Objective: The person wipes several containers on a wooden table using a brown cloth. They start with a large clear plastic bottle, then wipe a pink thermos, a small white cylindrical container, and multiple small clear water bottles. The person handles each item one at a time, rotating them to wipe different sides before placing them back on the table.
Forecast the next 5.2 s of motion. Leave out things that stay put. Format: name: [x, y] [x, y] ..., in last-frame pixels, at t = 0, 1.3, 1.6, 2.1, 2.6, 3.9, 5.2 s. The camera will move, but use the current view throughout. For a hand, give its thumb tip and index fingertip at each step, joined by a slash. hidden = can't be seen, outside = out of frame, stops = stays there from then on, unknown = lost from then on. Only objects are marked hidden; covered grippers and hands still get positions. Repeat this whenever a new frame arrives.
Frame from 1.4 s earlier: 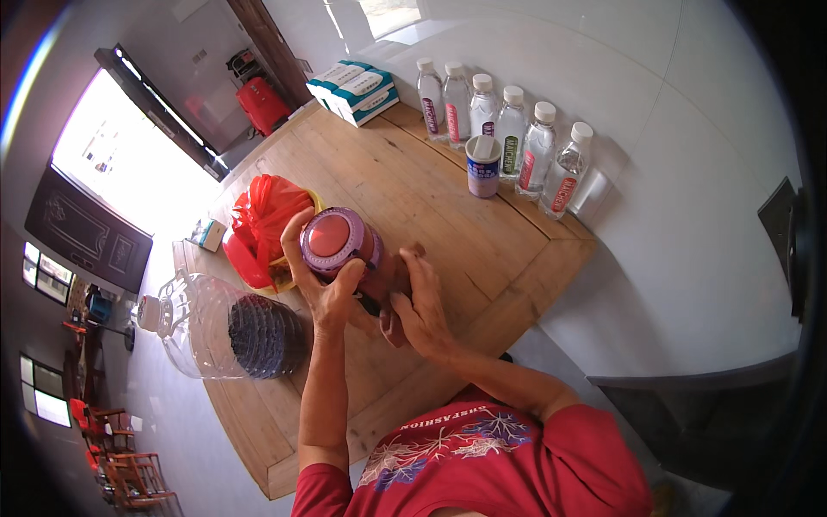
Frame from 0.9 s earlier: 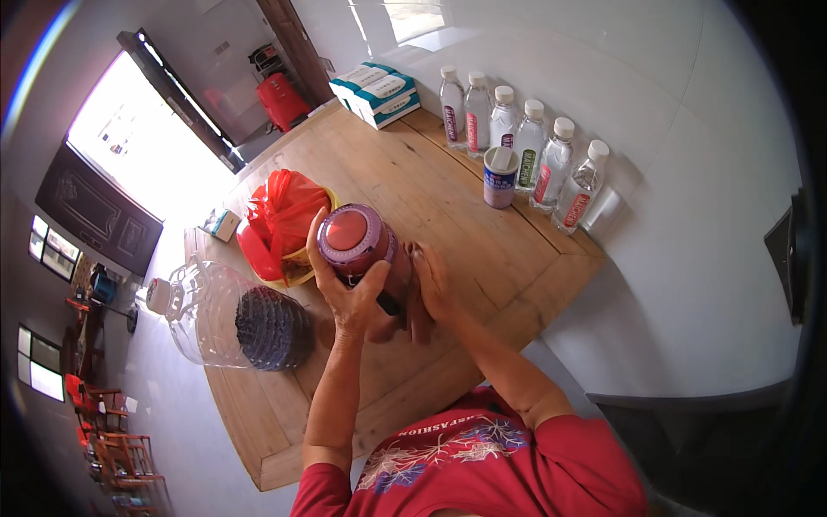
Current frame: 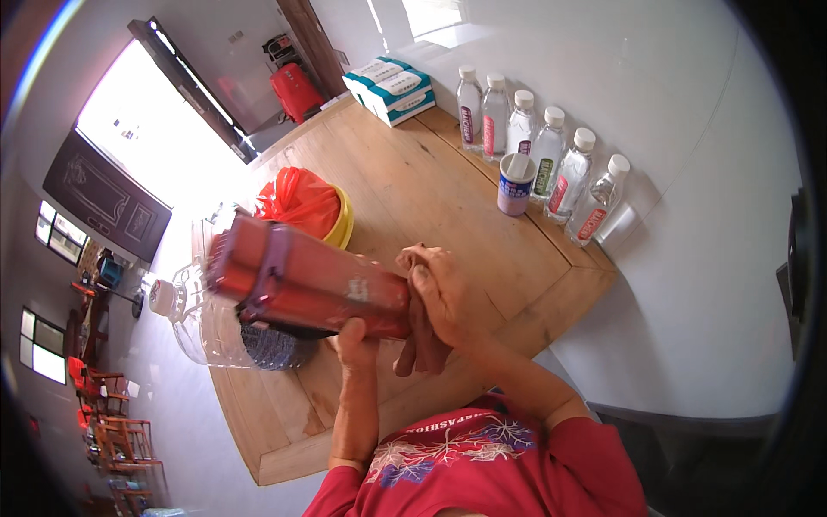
pink-red thermos: [308, 282] [371, 305] [410, 342] [344, 313] [410, 273] [298, 280] [294, 282]
brown cloth: [421, 330] [438, 300] [438, 309] [418, 346] [461, 369] [448, 267] [534, 297]
left hand: [353, 318]/[341, 264] [403, 362]/[403, 308] [422, 387]/[431, 335] [392, 367]/[376, 318] [451, 331]/[406, 294] [346, 289]/[285, 302] [484, 262]/[451, 233]
right hand: [423, 269]/[413, 254] [419, 345]/[427, 286] [430, 291]/[376, 264] [413, 318]/[390, 286] [449, 317]/[433, 320] [432, 237]/[431, 218] [529, 278]/[522, 257]

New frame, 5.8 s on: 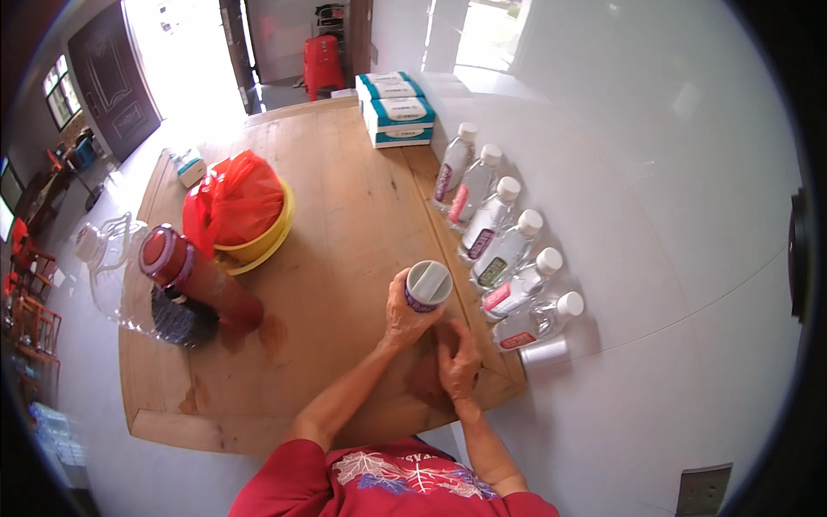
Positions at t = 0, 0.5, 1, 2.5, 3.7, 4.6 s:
brown cloth: [433, 368] [357, 331] [360, 312] [363, 322] [328, 373] [332, 358]
blue and pink can with white lid: [425, 290] hidden hidden [362, 347] [294, 352] [295, 383]
left hand: [440, 305]/[416, 271] [391, 361]/[374, 315] [395, 361]/[376, 316] [386, 360]/[364, 321] [298, 356]/[301, 316] [286, 375]/[285, 330]
right hand: [445, 339]/[455, 322] [356, 358]/[357, 341] [349, 361]/[349, 348] [330, 309]/[335, 313] [313, 376]/[326, 338] [330, 357]/[319, 339]

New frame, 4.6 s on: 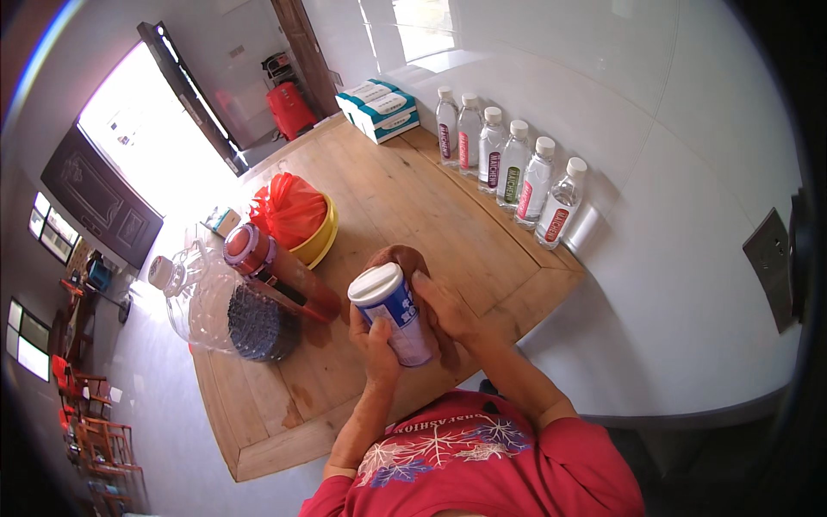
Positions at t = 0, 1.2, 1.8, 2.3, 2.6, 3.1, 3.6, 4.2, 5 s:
brown cloth: [416, 284] [401, 298] [425, 288] [397, 350] [427, 295] [429, 306] [424, 320] [424, 329] [447, 360]
blue and pink can with white lid: [393, 314] [364, 284] [386, 289] [360, 274] [387, 279] [393, 310] [402, 331] [408, 342] [407, 314]
left hand: [381, 319]/[368, 285] [366, 288]/[356, 265] [348, 294]/[378, 261] [345, 276]/[338, 254] [377, 297]/[384, 264] [425, 328]/[389, 284] [433, 344]/[406, 297] [433, 358]/[411, 312] [439, 344]/[398, 287]
right hand: [415, 279]/[399, 277] [394, 283]/[393, 260] [429, 259]/[407, 260] [407, 324]/[408, 322] [415, 321]/[425, 292] [416, 307]/[413, 286] [421, 329]/[417, 303] [421, 319]/[410, 297] [438, 297]/[424, 290]

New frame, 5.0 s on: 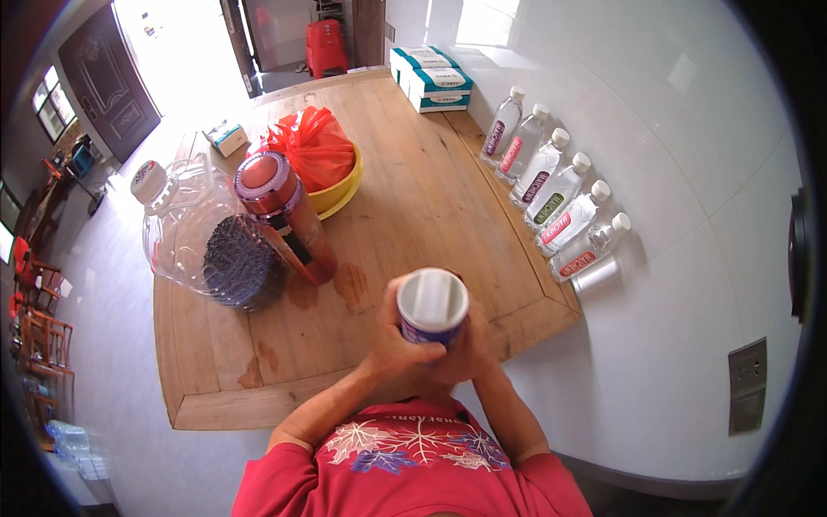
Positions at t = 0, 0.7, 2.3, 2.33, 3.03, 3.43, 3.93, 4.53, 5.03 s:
brown cloth: [446, 366] [443, 321] [473, 243] [474, 244] [475, 243] [497, 226] [466, 222] [525, 242] [486, 271]
blue and pink can with white lid: [432, 313] [401, 252] [356, 218] stops
small clear water bottle with purple label: [503, 125] [503, 125] [503, 121] [505, 121] [473, 190] [467, 250] [452, 255] [462, 251] [457, 257]
left hand: [449, 351]/[422, 277] [427, 259]/[372, 235] [502, 143]/[491, 118] [504, 142]/[495, 119] [474, 223]/[452, 190] [482, 268]/[457, 225] [472, 270]/[439, 233] stops
right hand: [457, 299]/[440, 286] [455, 299]/[443, 287] [473, 237]/[492, 224] [473, 238]/[492, 224] [482, 234]/[493, 223] [496, 235]/[501, 203] [480, 201]/[457, 197] [538, 217]/[532, 208] [487, 269]/[489, 246]

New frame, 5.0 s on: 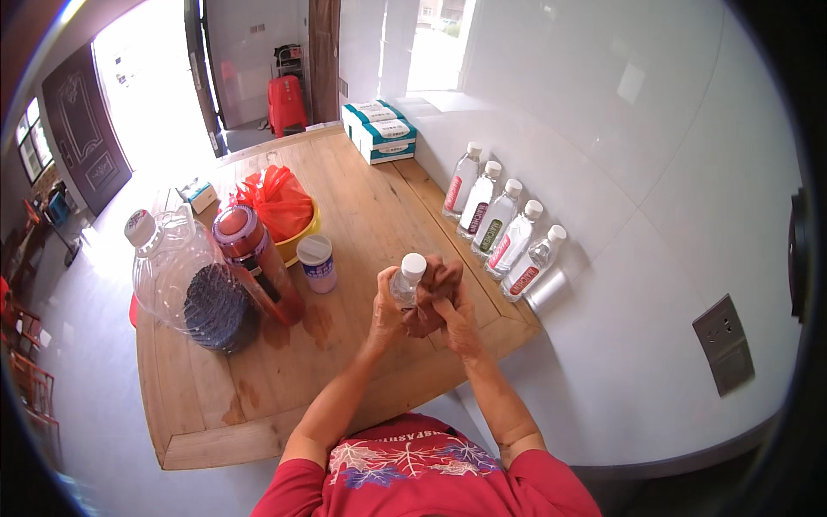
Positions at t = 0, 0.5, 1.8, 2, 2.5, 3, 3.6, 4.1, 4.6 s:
brown cloth: [435, 295] [448, 247] [409, 266] [395, 269] [437, 346] [411, 273] [433, 332] [441, 262] [432, 314]
small clear water bottle with purple label: [407, 284] [409, 285] [412, 301] [410, 296] [412, 297] [415, 303] [418, 299] [406, 303] [407, 303]
left hand: [426, 296]/[396, 267] [429, 307]/[396, 268] [430, 317]/[389, 278] [429, 313]/[397, 276] [429, 316]/[390, 271] [436, 318]/[397, 266] [433, 326]/[386, 260] [435, 319]/[404, 279] [432, 318]/[402, 287]
right hand: [436, 292]/[436, 273] [451, 231]/[440, 228] [411, 253]/[391, 260] [396, 248]/[384, 255] [430, 334]/[426, 324] [415, 253]/[404, 264] [425, 301]/[422, 300] [445, 259]/[443, 248] [431, 286]/[423, 285]

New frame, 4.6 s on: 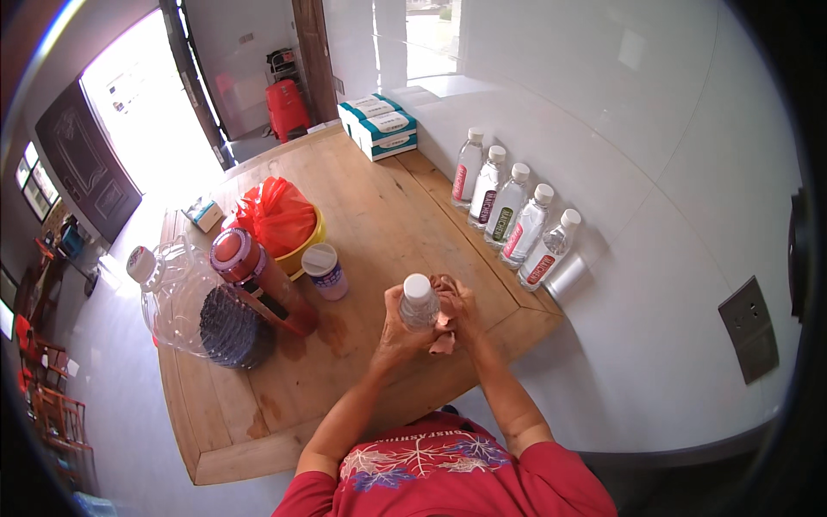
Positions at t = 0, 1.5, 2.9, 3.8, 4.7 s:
brown cloth: [446, 313] [427, 307] [428, 350] [450, 326] [409, 240]
small clear water bottle with purple label: [417, 305] [368, 259] [384, 282] [335, 216] [343, 216]
left hand: [445, 319]/[411, 289] [351, 273]/[368, 245] [409, 294]/[376, 270] [352, 213]/[311, 217] [416, 318]/[388, 292]
right hand: [442, 285]/[434, 283] [428, 304]/[431, 290] [429, 325]/[423, 316] [454, 316]/[460, 299] [416, 231]/[418, 226]

